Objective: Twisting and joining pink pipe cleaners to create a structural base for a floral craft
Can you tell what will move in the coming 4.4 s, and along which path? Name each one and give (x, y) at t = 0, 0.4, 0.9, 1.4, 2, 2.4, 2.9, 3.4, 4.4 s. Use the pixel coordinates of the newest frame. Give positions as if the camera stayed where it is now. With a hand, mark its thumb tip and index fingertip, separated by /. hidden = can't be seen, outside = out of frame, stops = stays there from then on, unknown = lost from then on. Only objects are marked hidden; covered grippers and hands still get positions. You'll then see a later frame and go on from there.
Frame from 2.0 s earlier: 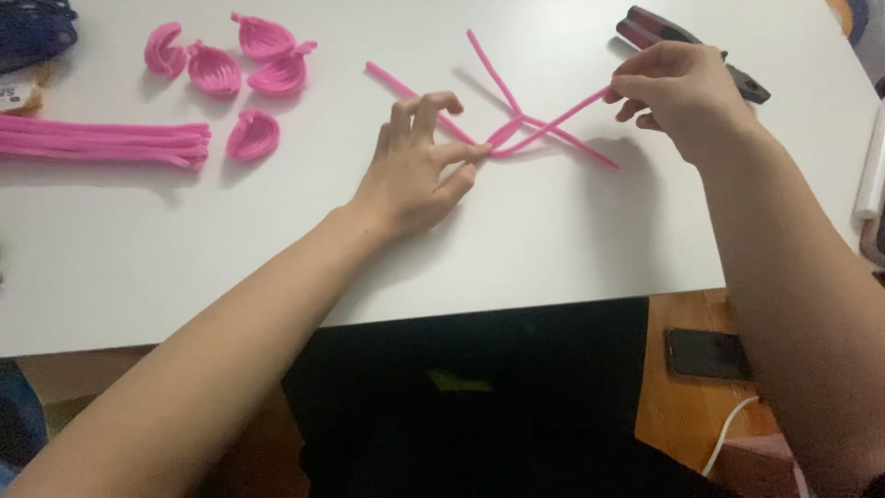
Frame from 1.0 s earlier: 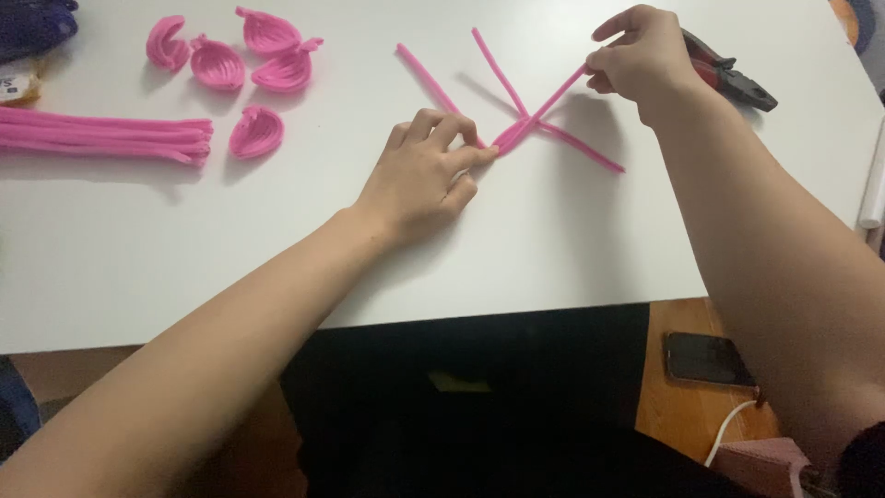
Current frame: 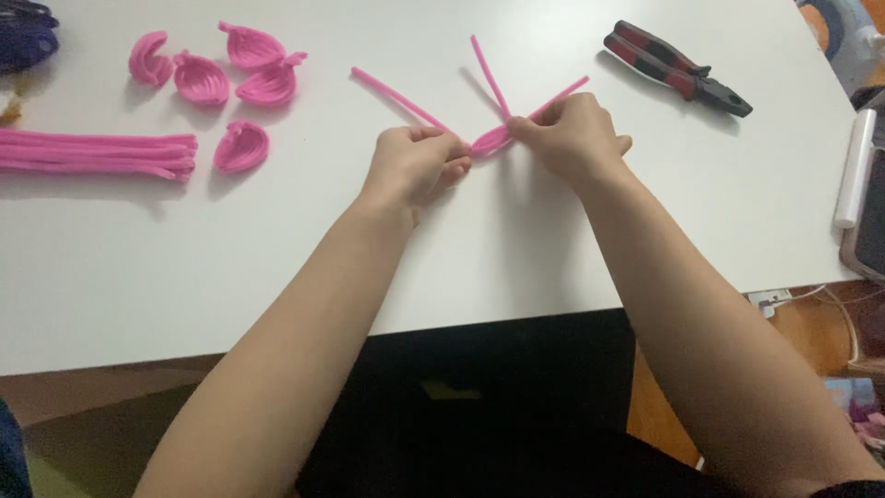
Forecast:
pink pipe cleaner petal frame: (491, 141) (494, 116) (517, 76) (522, 74) (525, 71) (528, 81) (517, 82) (519, 77) (522, 91)
left hand: (462, 148)/(464, 148) (482, 122)/(468, 124) (495, 72)/(495, 83) (493, 67)/(502, 85) (496, 64)/(500, 81) (524, 66)/(528, 76) (512, 63)/(515, 79) (504, 72)/(505, 73) (322, 50)/(338, 64)
right hand: (512, 122)/(523, 140) (523, 123)/(533, 119) (541, 70)/(529, 86) (557, 63)/(556, 75) (560, 55)/(573, 60) (553, 64)/(553, 76) (551, 59)/(555, 67) (551, 62)/(558, 76) (562, 58)/(569, 66)

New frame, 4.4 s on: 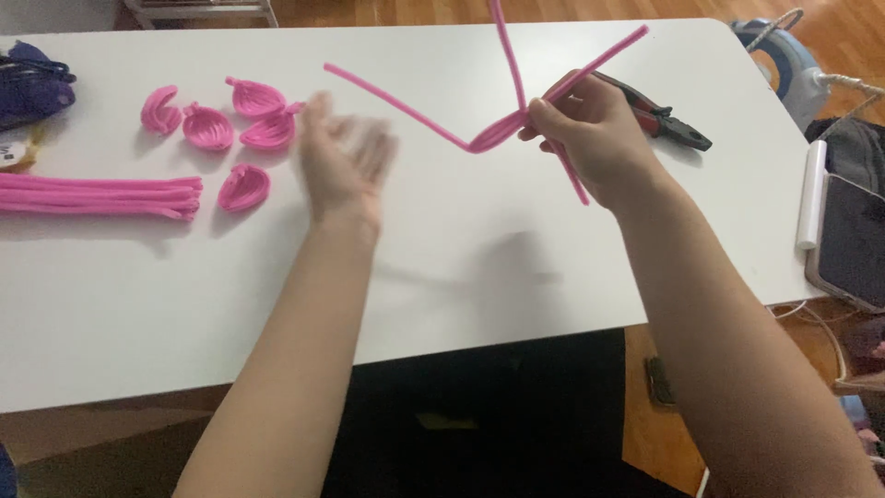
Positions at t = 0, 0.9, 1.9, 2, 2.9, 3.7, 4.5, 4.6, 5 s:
pink pipe cleaner petal frame: (498, 131) (512, 138) (508, 141) (509, 144) (500, 145) (495, 146) (486, 163) stops
left hand: (319, 99)/(332, 111) (525, 118)/(511, 143) (523, 123)/(532, 136) (527, 126)/(530, 138) (520, 121)/(521, 133) (511, 123)/(507, 141) (512, 141)/(508, 138) (511, 144)/(510, 140) (501, 135)/(508, 147)
right hand: (531, 104)/(538, 110) (535, 97)/(541, 100) (523, 102)/(529, 107) (524, 102)/(528, 108) (525, 101)/(522, 106) (513, 96)/(513, 108) (508, 129)/(505, 114) (505, 132)/(501, 117) (498, 121)/(499, 129)

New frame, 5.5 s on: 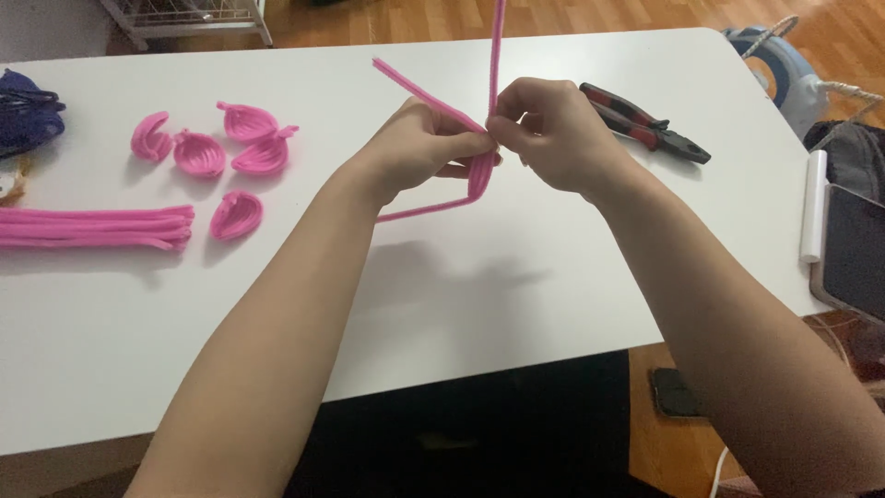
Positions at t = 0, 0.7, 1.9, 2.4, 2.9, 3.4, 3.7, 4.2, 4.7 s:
pink pipe cleaner petal frame: (481, 167) (481, 163) (475, 158) (468, 158) (460, 134) (465, 139) (482, 139) (484, 136) (492, 103)
left hand: (496, 143)/(498, 159) (493, 135)/(503, 144) (493, 127)/(497, 139) (480, 131)/(481, 145) (465, 105)/(458, 127) (478, 112)/(466, 146) (495, 113)/(494, 132) (503, 111)/(485, 136) (502, 99)/(491, 116)
right hand: (497, 124)/(495, 133) (500, 118)/(513, 99) (493, 119)/(488, 122) (497, 126)/(476, 128) (484, 109)/(467, 105) (500, 118)/(482, 113) (514, 113)/(513, 114) (518, 110)/(516, 113) (531, 107)/(519, 110)

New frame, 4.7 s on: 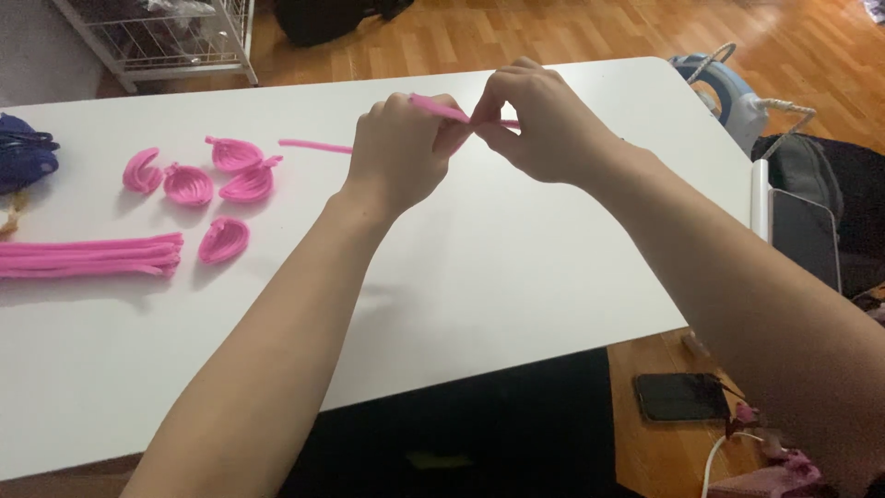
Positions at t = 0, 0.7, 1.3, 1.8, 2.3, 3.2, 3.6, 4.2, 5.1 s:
pink pipe cleaner petal frame: (454, 125) (458, 123) (453, 144) (452, 147) (447, 144) (441, 146) (439, 143) (435, 145) (428, 127)
left hand: (462, 121)/(454, 136) (449, 110)/(448, 141) (469, 119)/(462, 136) (469, 119)/(465, 132) (464, 115)/(460, 133) (461, 109)/(458, 127) (452, 104)/(456, 126) (440, 106)/(444, 126) (422, 90)/(430, 105)
right hand: (488, 126)/(477, 129) (486, 116)/(475, 120) (478, 97)/(469, 110) (473, 95)/(471, 109) (466, 89)/(467, 109) (448, 110)/(459, 121) (465, 104)/(476, 121) (462, 168)/(472, 189) (482, 156)/(488, 175)

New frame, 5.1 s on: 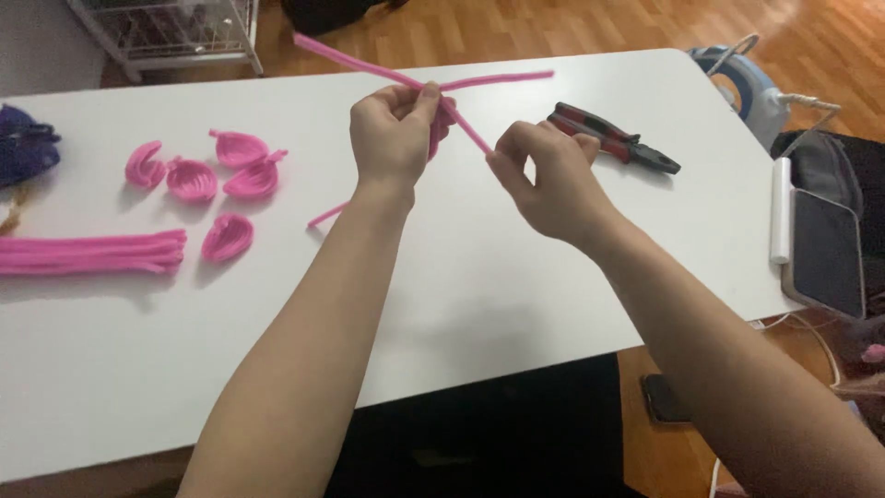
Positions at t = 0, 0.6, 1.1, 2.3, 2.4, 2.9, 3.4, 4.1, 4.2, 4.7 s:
pink pipe cleaner petal frame: (440, 125) (473, 139) (506, 130) (507, 108) (511, 110) (508, 107) (493, 115) (480, 127) (477, 126) (468, 139)
left hand: (434, 84)/(442, 100) (497, 104)/(486, 104) (447, 128)/(437, 108) (482, 125)/(478, 132) (485, 124)/(482, 132) (475, 123)/(478, 130) (454, 120)/(446, 101) (458, 124)/(481, 104) (468, 123)/(492, 117) (469, 113)/(470, 115)
right hand: (496, 155)/(502, 175) (495, 134)/(489, 130) (518, 103)/(515, 110) (476, 118)/(479, 127) (478, 120)/(479, 130) (492, 120)/(489, 133) (476, 129)/(469, 142) (467, 145)/(457, 152) (472, 148)/(456, 154) (465, 158)/(461, 169)

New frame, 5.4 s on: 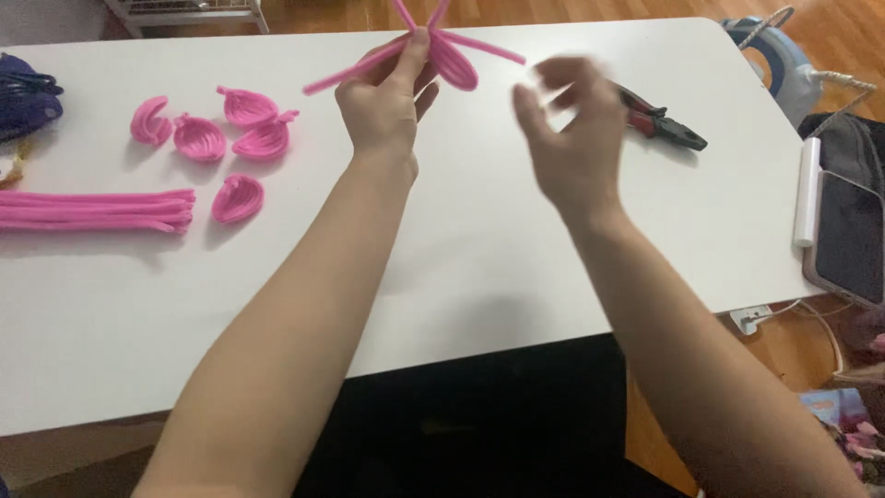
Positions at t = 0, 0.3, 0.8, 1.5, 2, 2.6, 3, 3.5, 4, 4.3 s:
pink pipe cleaner petal frame: (449, 61) (470, 76) (498, 79) (505, 91) (501, 99) (502, 105) (505, 110) (508, 113) stops
left hand: (427, 33)/(429, 42) (446, 54)/(444, 60) (408, 133)/(411, 97) (474, 152)/(456, 140) (477, 109)/(471, 119) (473, 113)/(464, 129) (477, 119)/(476, 129) stops
right hand: (520, 89)/(529, 75) (493, 87)/(486, 103) (519, 86)/(522, 107) (524, 91)/(525, 114) (521, 97)/(526, 122) (532, 100)/(528, 119) (531, 103)/(525, 125) (532, 108)/(527, 129) (530, 108)/(534, 136) (527, 111)/(532, 137)

